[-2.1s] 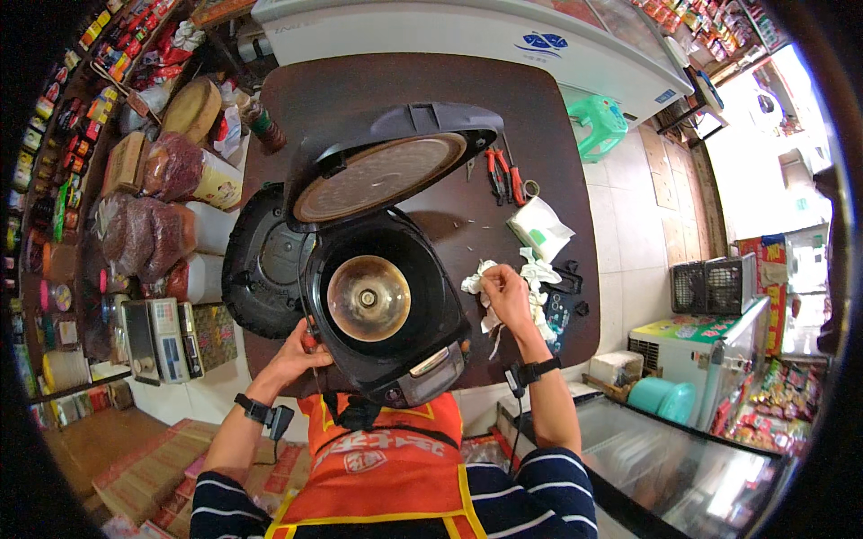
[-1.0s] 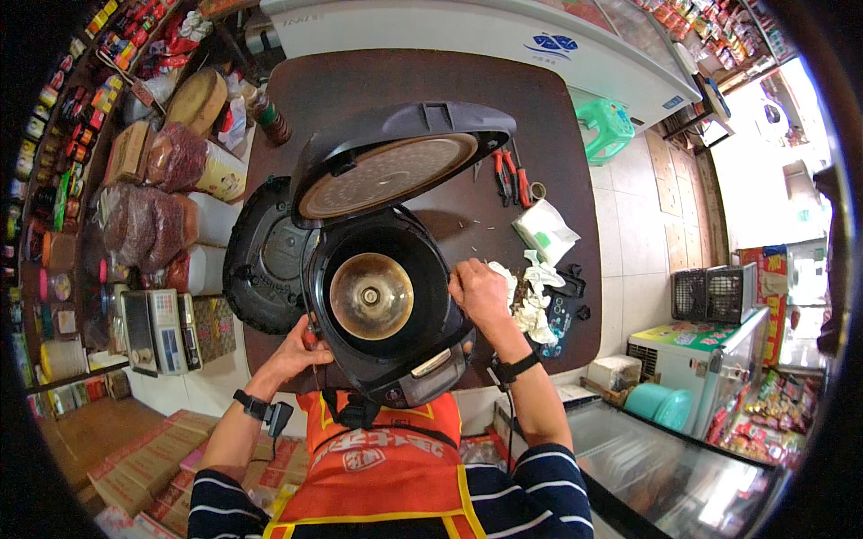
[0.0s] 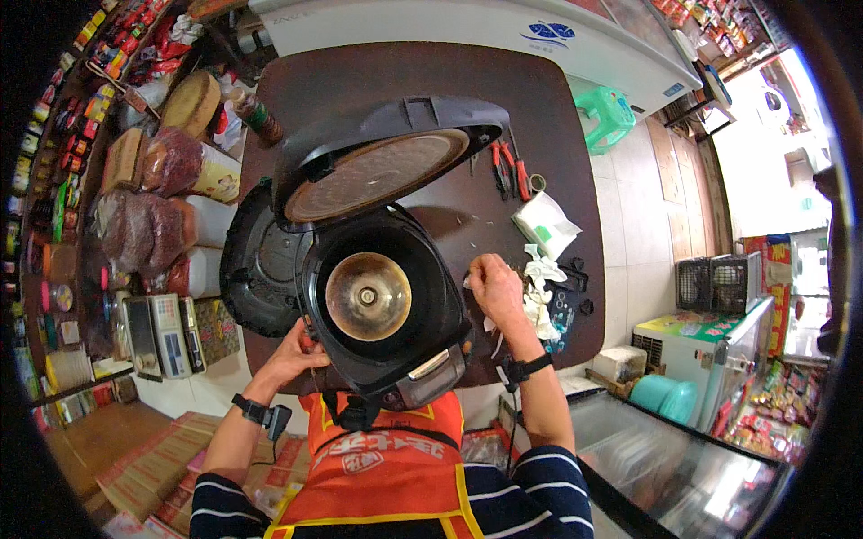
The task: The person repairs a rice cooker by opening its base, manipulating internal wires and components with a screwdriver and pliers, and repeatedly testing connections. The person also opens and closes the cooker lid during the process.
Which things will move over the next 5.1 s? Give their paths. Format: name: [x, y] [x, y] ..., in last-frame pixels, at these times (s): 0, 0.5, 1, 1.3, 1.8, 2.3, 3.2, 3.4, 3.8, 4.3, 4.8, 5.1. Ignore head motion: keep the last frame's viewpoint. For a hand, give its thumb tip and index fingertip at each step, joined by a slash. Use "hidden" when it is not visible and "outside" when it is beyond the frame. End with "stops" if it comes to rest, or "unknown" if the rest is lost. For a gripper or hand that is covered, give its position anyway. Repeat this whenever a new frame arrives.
rice cooker: [383, 288] [378, 291] [380, 288] [382, 287] [378, 299] [383, 300] [387, 303] [390, 298] [402, 306] [398, 311] [398, 313] [412, 306]
red and clear handled screwdriver: [306, 345] [307, 341] [308, 338] [309, 337] [310, 337] [313, 338] [313, 341] [309, 339] [328, 323] [334, 332] [365, 343] [423, 331]
left hand: [330, 359]/[321, 319] [327, 358]/[319, 317] [330, 354]/[324, 313] [331, 353]/[326, 315] [334, 351]/[327, 313] [337, 353]/[331, 316] [340, 355]/[332, 319] [341, 356]/[331, 319] [363, 344]/[356, 303] [368, 351]/[365, 307] [395, 363]/[392, 317] [441, 352]/[433, 305]
right hand: [476, 268]/[478, 264] [465, 315]/[466, 299] [464, 311]/[464, 301] [486, 268]/[489, 260] [479, 164]/[508, 98] [521, 259]/[511, 245] [443, 311]/[468, 270] [463, 295]/[467, 273] [454, 302]/[424, 308] [467, 289]/[452, 264] [456, 298]/[459, 253] [493, 289]/[478, 260]

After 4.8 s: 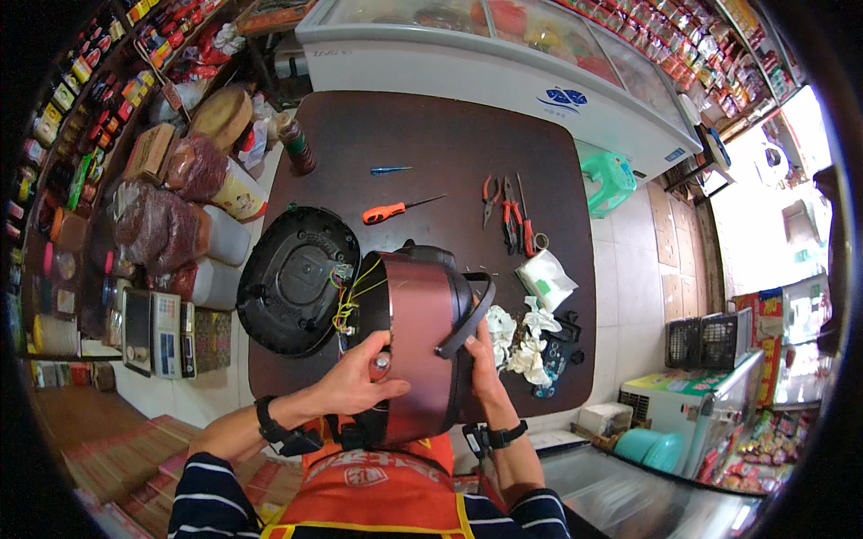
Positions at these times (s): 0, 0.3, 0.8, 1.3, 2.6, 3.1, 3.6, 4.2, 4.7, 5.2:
rice cooker: [413, 342] [423, 339] [436, 347] [429, 355] [420, 345] stops
red and clear handled screwdriver: [380, 365] [435, 359] [429, 346] [425, 308] hidden hidden hidden hidden hidden hidden
left hand: [406, 386]/[408, 345] [450, 379]/[446, 338] [441, 354]/[442, 333] [434, 307]/[437, 304] [400, 429]/[411, 416] [416, 428]/[418, 418] [412, 422]/[414, 419] [414, 424]/[416, 419] [416, 427]/[417, 424] [423, 429]/[421, 423]
right hand: [465, 335]/[470, 297] [496, 331]/[484, 306] [513, 335]/[493, 332] [499, 345]/[484, 343] [500, 341]/[477, 333] [494, 343]/[474, 334] stops

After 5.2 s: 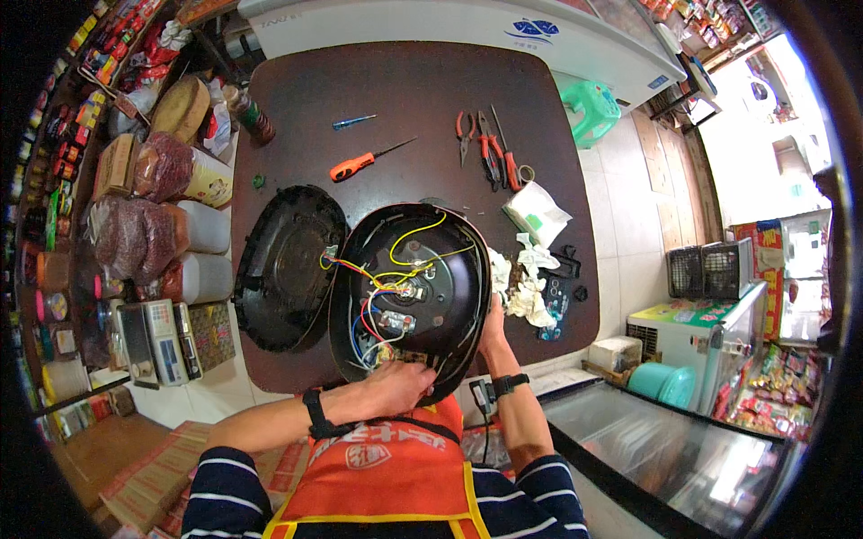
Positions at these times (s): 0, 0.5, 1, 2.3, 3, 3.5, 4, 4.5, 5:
red and clear handled screwdriver: hidden [433, 390] [432, 296] [378, 257] [364, 260] stops
left hand: [426, 391]/[424, 384] [445, 407]/[436, 385] [443, 320]/[438, 292] [385, 252]/[374, 247] [364, 254]/[354, 252] [371, 258]/[361, 252] stops
right hand: [491, 291]/[469, 284] [484, 289]/[466, 285] [485, 287]/[463, 286] [490, 273]/[477, 271] [486, 254]/[491, 242] [484, 248]/[488, 244] [483, 245]/[487, 240] [487, 249]/[491, 248] [486, 257]/[489, 251]

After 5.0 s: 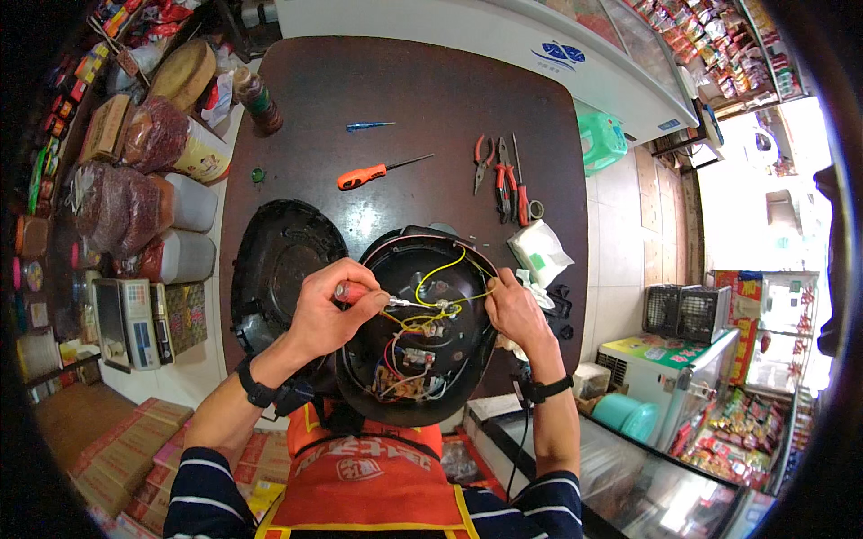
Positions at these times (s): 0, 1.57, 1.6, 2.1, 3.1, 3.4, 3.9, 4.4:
red and clear handled screwdriver: [376, 298] [312, 302] [310, 302] [311, 302] [314, 298] [312, 302] [284, 315] [305, 326]
left hand: [383, 296]/[373, 289] [312, 297]/[303, 293] [309, 297]/[301, 294] [309, 297]/[302, 294] [314, 293]/[308, 289] [310, 295]/[303, 293] [276, 306]/[272, 307] [310, 327]/[297, 322]
right hand: [489, 295]/[492, 287] [481, 227]/[486, 232] [484, 228]/[491, 231] [471, 232]/[474, 242] [458, 229]/[460, 232] [458, 228]/[463, 232] [497, 252]/[505, 228] [500, 310]/[502, 290]

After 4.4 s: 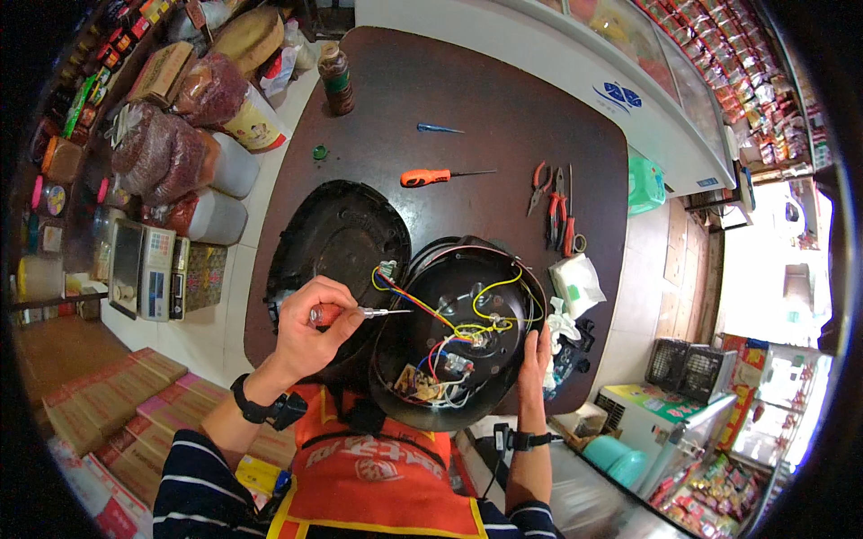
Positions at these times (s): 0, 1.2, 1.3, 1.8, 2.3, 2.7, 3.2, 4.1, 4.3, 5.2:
rice cooker: [457, 333] [461, 334] [461, 334] [461, 332] [458, 330] [451, 317] [445, 311] [449, 319] stops
red and clear handled screwdriver: [356, 313] [391, 275] [389, 276] [396, 267] [367, 251] [329, 340] [353, 373] hidden hidden hidden
left hand: [360, 315]/[349, 307] [412, 285]/[404, 262] [413, 283]/[404, 262] [416, 279]/[409, 257] [368, 257]/[361, 247] [331, 340]/[323, 335] [365, 377]/[365, 366] [355, 351]/[370, 348] [357, 353]/[370, 350] [354, 368]/[369, 364]
right hand: [533, 333]/[536, 314] [547, 309]/[533, 302] [547, 309]/[534, 303] [546, 306]/[531, 301] [544, 307]/[531, 296] [539, 285]/[528, 275] [533, 276]/[522, 265] stops

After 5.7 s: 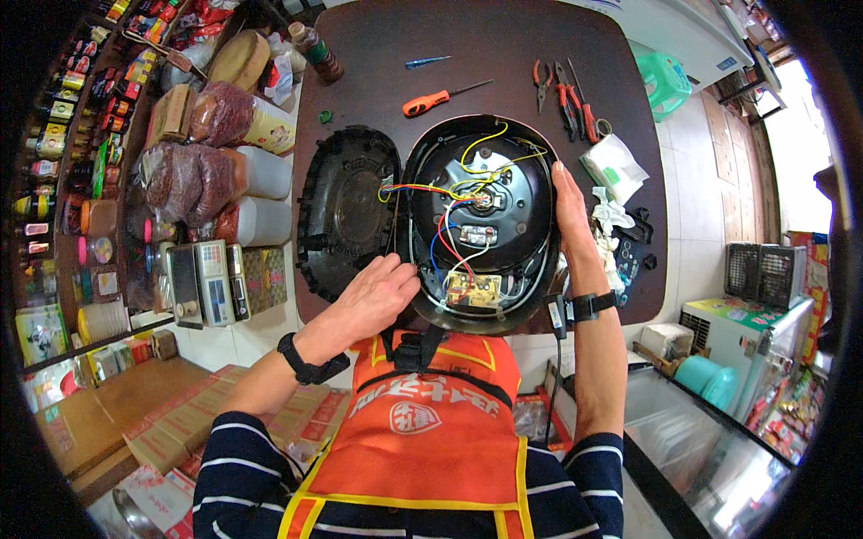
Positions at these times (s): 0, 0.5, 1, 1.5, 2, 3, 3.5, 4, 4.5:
red and clear handled screwdriver: hidden hidden hidden hidden hidden hidden [367, 265] [335, 272] [320, 264]
left hand: [401, 298]/[409, 288] [393, 305]/[406, 291] [403, 301]/[411, 291] [397, 301]/[406, 288] [408, 310]/[406, 306] [396, 305]/[405, 293] [353, 292]/[359, 280] [322, 298]/[326, 289] [308, 288]/[314, 281]
right hand: [558, 163]/[548, 161] [558, 163]/[548, 161] [557, 163]/[547, 161] [557, 163]/[548, 162] [558, 163]/[548, 161] [560, 166]/[551, 162] [554, 209]/[560, 187] [433, 278]/[435, 257] [433, 277]/[434, 253]

